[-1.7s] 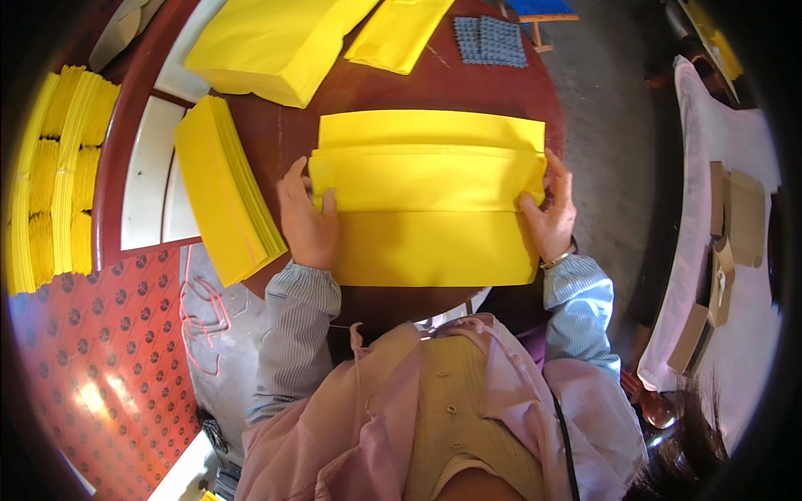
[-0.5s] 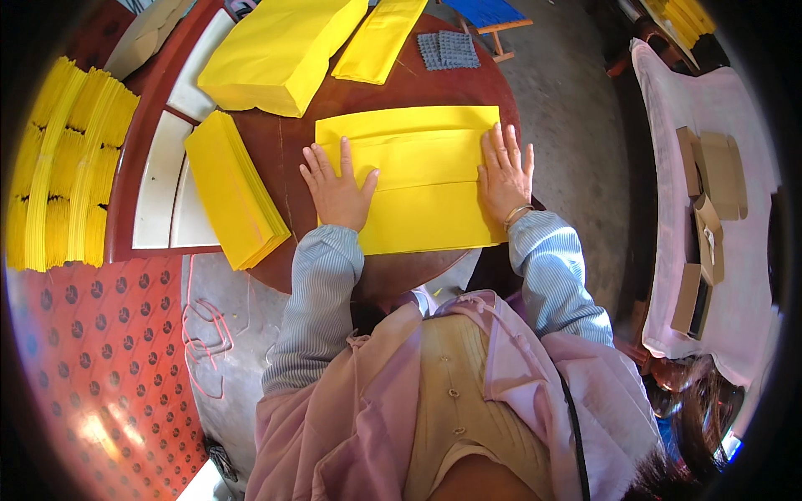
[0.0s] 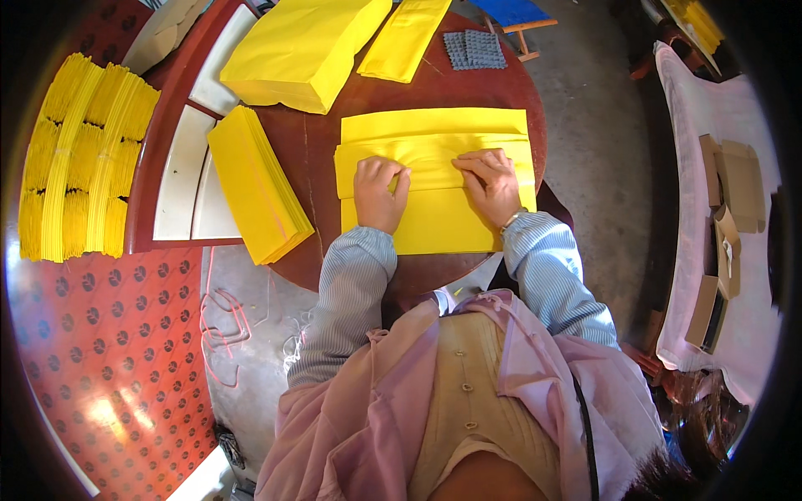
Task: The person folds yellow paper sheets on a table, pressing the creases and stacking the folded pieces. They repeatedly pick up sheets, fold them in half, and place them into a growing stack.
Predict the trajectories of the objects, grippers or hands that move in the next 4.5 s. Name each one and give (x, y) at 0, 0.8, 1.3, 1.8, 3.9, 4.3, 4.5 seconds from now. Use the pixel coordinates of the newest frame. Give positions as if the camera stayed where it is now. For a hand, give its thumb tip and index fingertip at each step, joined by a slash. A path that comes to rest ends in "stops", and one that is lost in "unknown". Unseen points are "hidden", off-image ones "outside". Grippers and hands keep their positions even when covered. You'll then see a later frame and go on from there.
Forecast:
left hand: (405, 172)/(399, 173) (398, 178)/(408, 173) (393, 186)/(388, 172) (415, 181)/(424, 169) (394, 184)/(392, 173) (406, 192)/(418, 183) (387, 203)/(397, 196)
right hand: (466, 172)/(460, 162) (462, 178)/(449, 168) (497, 179)/(500, 177) (464, 183)/(448, 168) (519, 185)/(517, 176) (463, 198)/(454, 181) (473, 205)/(473, 190)

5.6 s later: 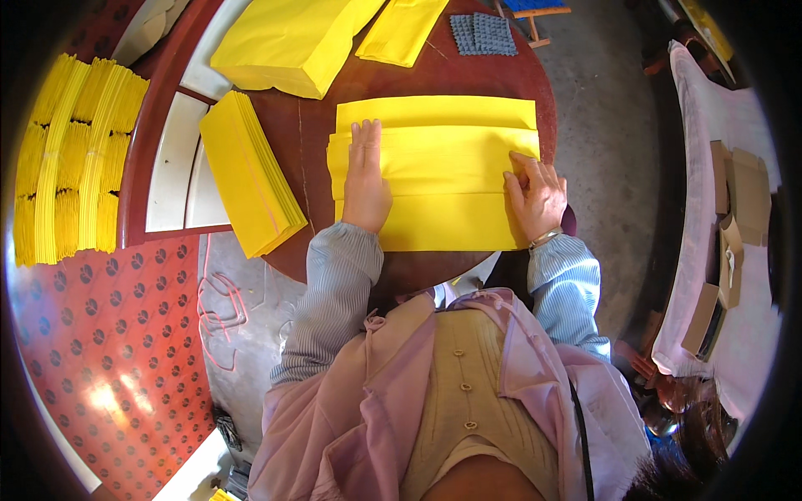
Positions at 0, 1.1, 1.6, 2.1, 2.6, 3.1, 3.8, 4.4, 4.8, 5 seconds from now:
folded yellow paper: (434, 162) (437, 157) (434, 157) (434, 156) (436, 151) (445, 171) (424, 209) (400, 192) stops
left hand: (381, 170)/(376, 126) (421, 157)/(397, 121) (451, 156)/(423, 117) (386, 151)/(351, 123) (382, 188)/(365, 176) (417, 174)/(416, 163) (388, 185)/(395, 169) (395, 212)/(397, 196) (402, 259)/(395, 229) (401, 263)/(394, 230)
right hand: (512, 175)/(517, 158) (439, 161)/(460, 120) (469, 158)/(491, 121) unknown

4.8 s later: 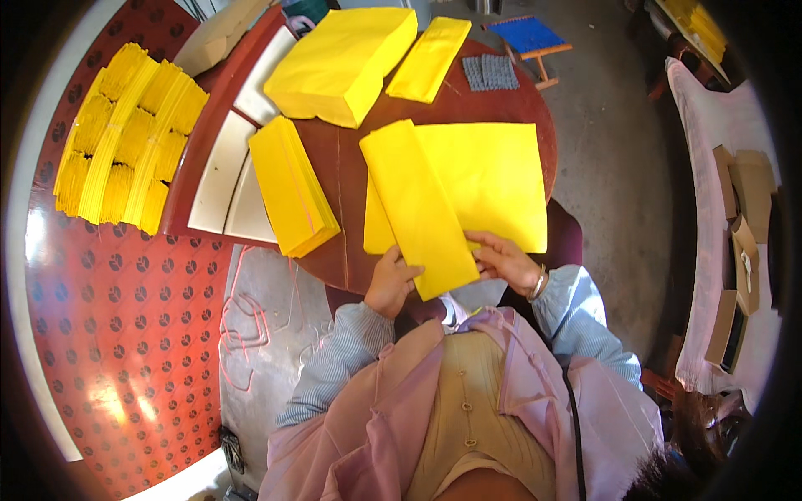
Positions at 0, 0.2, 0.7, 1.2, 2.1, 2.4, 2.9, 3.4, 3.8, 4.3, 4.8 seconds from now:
folded yellow paper: (419, 208) (420, 210) (421, 213) (450, 218) (443, 184) (443, 183) (448, 184) (450, 184) (449, 189) (446, 185) (453, 191)
left hand: (423, 266)/(418, 242) (422, 271)/(417, 243) (427, 278)/(428, 260) (386, 183)/(390, 173) (368, 217)/(351, 200) (428, 212)/(428, 201) (453, 198)/(456, 176) (473, 198)/(464, 162) (474, 198)/(458, 161) (426, 196)/(397, 161) (436, 244)/(443, 222)
right hand: (474, 251)/(461, 238) (470, 260)/(462, 242) (470, 265)/(464, 248) (528, 235)/(513, 222) (494, 206)/(488, 198) (490, 209)/(485, 198) (509, 207)/(511, 195) (499, 207)/(500, 188) (474, 189)/(493, 153) (497, 181)/(506, 151) (517, 167)/(518, 162)

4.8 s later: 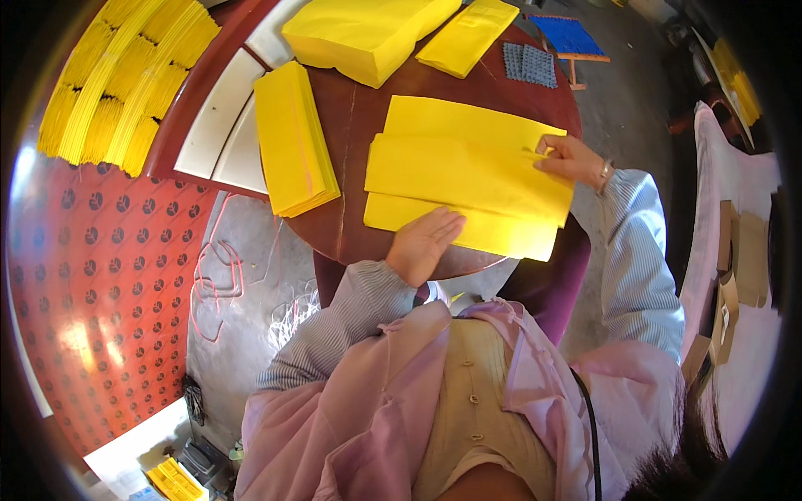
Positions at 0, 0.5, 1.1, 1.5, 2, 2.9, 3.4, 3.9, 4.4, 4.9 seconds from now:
folded yellow paper: (469, 177) (351, 173) (301, 137) (303, 135) (301, 139) (290, 140) stops
thin stack of flat yellow sheets: (470, 179) (470, 179) (470, 179) (470, 179) (470, 179) (470, 179) (464, 169) (457, 159) (459, 158) (466, 160)
left hand: (440, 228)/(451, 206) (325, 157)/(331, 136) (280, 116)/(282, 115) (279, 112)/(270, 109) (329, 109)/(307, 84) (495, 283)/(523, 230) (469, 206)/(458, 164) (447, 163)/(442, 132) (467, 198)/(472, 172) (476, 228)/(494, 222)
right hand: (538, 167)/(539, 162) (431, 233)/(423, 221) (324, 168)/(330, 169) (327, 165)/(335, 171) (333, 177)/(340, 185) (529, 79)/(527, 63) (543, 92)/(551, 74) (542, 237)/(553, 217) (522, 250)/(514, 233) (518, 251)/(512, 236)

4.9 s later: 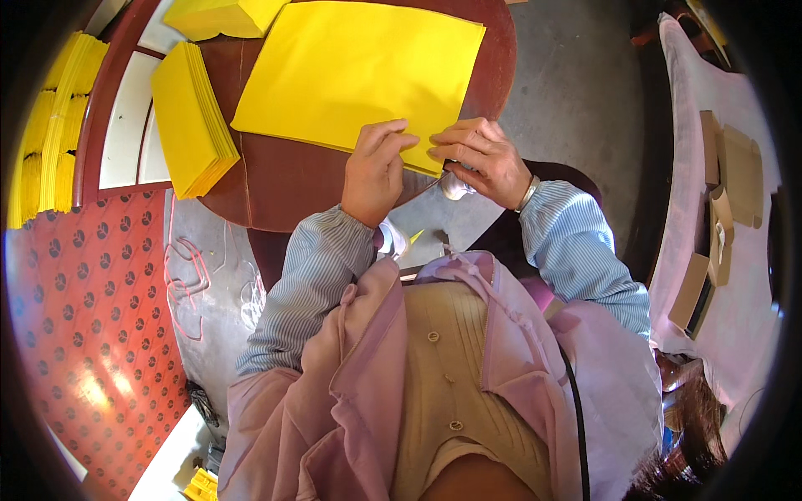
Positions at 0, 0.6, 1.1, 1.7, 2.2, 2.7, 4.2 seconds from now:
left hand: (394, 153)/(413, 141) (386, 153)/(402, 146) (391, 151)/(408, 143) (390, 159)/(407, 141) (406, 155)/(412, 142) (409, 144)/(406, 138) (410, 142)/(406, 133)
right hand: (455, 171)/(441, 153) (461, 168)/(433, 148) (459, 163)/(433, 142) (447, 167)/(437, 153) (443, 151)/(439, 142) stops

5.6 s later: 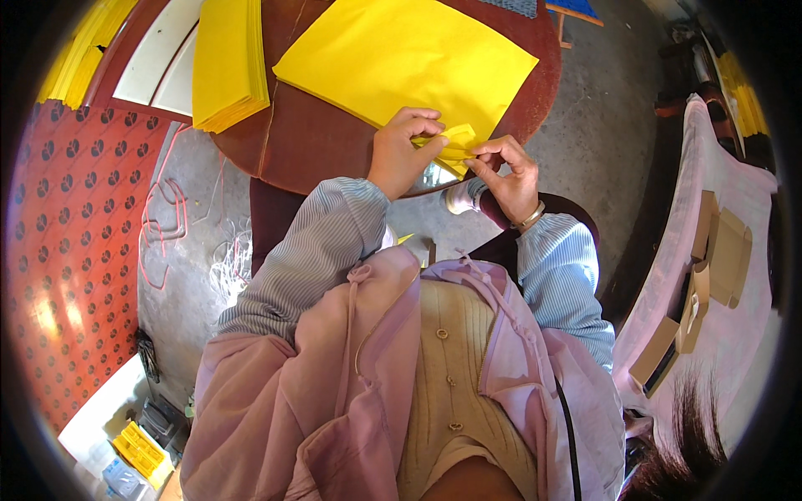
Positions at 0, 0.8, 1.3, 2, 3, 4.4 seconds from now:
right hand: (470, 162)/(472, 155) (470, 161)/(475, 143) (471, 161)/(473, 154) (467, 161)/(469, 153) (531, 75)/(523, 72) (472, 167)/(467, 154)

